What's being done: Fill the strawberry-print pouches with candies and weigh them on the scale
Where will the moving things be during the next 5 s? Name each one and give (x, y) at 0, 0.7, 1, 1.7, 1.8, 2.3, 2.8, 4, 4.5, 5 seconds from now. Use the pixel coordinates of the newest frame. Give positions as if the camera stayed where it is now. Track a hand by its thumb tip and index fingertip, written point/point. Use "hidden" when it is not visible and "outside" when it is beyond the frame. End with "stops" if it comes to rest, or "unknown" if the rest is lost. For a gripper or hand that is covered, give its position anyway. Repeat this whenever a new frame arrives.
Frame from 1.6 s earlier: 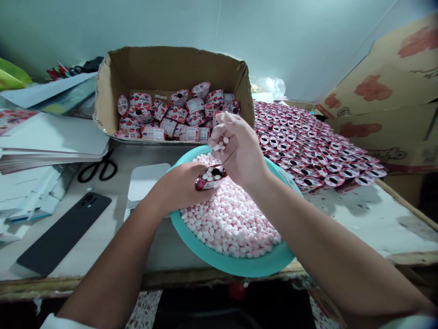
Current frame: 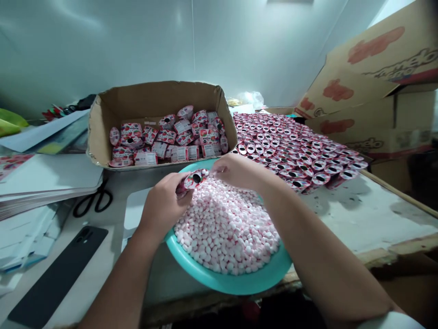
strawberry-print pouch: (192, 182) (190, 181) (188, 179) (185, 177) (182, 177) (194, 182) (200, 188) (193, 185) stops
left hand: (189, 191)/(191, 176) (191, 190)/(190, 177) (188, 191)/(187, 180) (187, 188)/(185, 175) (187, 186)/(182, 174) (193, 193)/(193, 188) (201, 200)/(199, 189) (197, 197)/(190, 187) (193, 194)/(187, 184) (193, 193)/(188, 185)
right hand: (219, 176)/(213, 178) (191, 179)/(212, 186) (208, 176)/(216, 185) (217, 178)/(207, 165) (216, 197)/(202, 178) (216, 208)/(213, 201) (195, 158)/(198, 155) (205, 183)/(208, 183) (221, 251)/(208, 206) (196, 163)/(201, 160)

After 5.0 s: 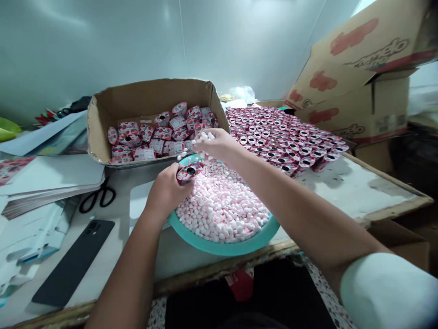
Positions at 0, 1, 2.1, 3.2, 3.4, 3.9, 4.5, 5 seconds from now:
left hand: (192, 181)/(187, 175) (200, 186)/(192, 178) (197, 182)/(192, 174) stops
right hand: (193, 153)/(197, 150) (187, 153)/(187, 152) (194, 169)/(203, 172) (208, 170)/(203, 172) (213, 166)/(201, 166) (211, 165)/(203, 165) (199, 177)/(192, 171) (196, 174)/(199, 174)

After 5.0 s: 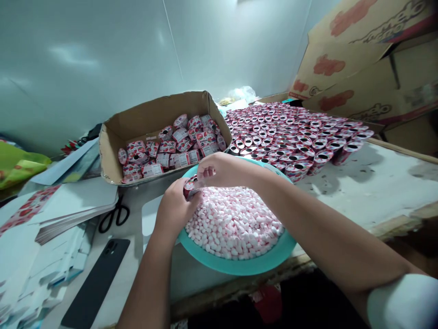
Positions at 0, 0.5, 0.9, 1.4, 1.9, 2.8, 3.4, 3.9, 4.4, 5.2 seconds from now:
strawberry-print pouch: (194, 185) (192, 186) (194, 186) (144, 203) (144, 213) (144, 213) (144, 210) (189, 175) (193, 182) (192, 167)
left hand: (200, 191)/(195, 186) (198, 192)/(195, 187) (196, 195)/(194, 189) (150, 210)/(142, 198) (132, 184)/(129, 189) (126, 182)/(128, 189) (149, 219)/(145, 201) (177, 187)/(190, 175) (177, 187)/(188, 173) (152, 142)/(164, 141)
right hand: (199, 186)/(202, 185) (190, 157)/(200, 183) (197, 143)/(209, 174) (207, 201)/(205, 192) (220, 206)/(209, 197) (212, 199)/(212, 198) (217, 199)/(213, 199) (215, 197)/(213, 194) (206, 188)/(210, 187) (194, 158)/(193, 159)

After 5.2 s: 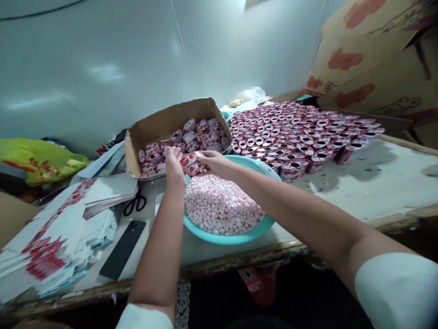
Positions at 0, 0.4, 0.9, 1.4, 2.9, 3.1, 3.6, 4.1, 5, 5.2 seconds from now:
strawberry-print pouch: (192, 164) (189, 164) (186, 175) (157, 195) (154, 186) (157, 199) (159, 198) (159, 198) (160, 184) (172, 162)
left hand: (162, 145)/(172, 144) (172, 145)/(183, 143) (188, 184)/(184, 169) (159, 202)/(158, 194) (156, 191)/(153, 184) (158, 204)/(157, 197) (124, 185)/(144, 184) (126, 183)/(143, 186) (164, 189)/(159, 180) (176, 173)/(171, 161)
right hand: (193, 157)/(193, 158) (193, 156)/(192, 159) (191, 159)/(187, 172) (204, 194)/(206, 187) (190, 195)/(188, 183) (202, 205)/(196, 189) (210, 196)/(205, 196) (206, 191)/(204, 191) (197, 182)/(198, 184) (197, 160)/(194, 163)

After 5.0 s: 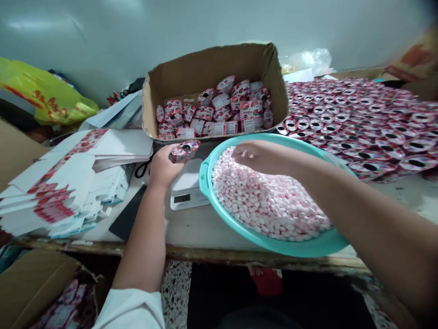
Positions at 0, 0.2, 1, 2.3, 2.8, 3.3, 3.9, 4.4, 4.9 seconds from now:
strawberry-print pouch: (185, 151) (215, 124) (253, 119) (236, 133) (178, 143) (182, 164) (182, 165) (182, 164) (254, 152)
left hand: (189, 158)/(183, 145) (216, 140)/(211, 121) (208, 131)/(214, 119) (228, 147)/(223, 120) (181, 155)/(175, 146) (180, 171)/(177, 159) (169, 155)/(170, 156) (186, 170)/(181, 155) (261, 165)/(256, 154)
right hand: (236, 158)/(235, 161) (244, 129)/(241, 132) (254, 115)/(254, 118) (245, 114)/(245, 121) (232, 148)/(233, 147) unknown

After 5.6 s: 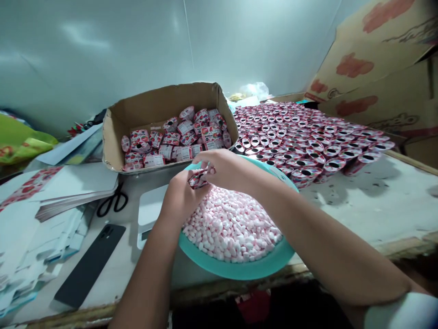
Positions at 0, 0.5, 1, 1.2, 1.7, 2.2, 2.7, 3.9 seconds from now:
strawberry-print pouch: (199, 177) (192, 173) (197, 177) stops
left hand: (210, 184)/(206, 177) (199, 179)/(193, 164) (204, 181)/(205, 168) (201, 181)/(199, 163) (203, 179)/(202, 170) (206, 183)/(195, 159) (206, 182)/(201, 167) (205, 183)/(194, 176)
right hand: (206, 174)/(195, 167) (221, 186)/(215, 177) (223, 209)/(213, 197) (217, 190)/(210, 190) (209, 171)/(207, 170) (201, 169)/(195, 169) (198, 174)/(192, 172) (207, 170)/(206, 173)

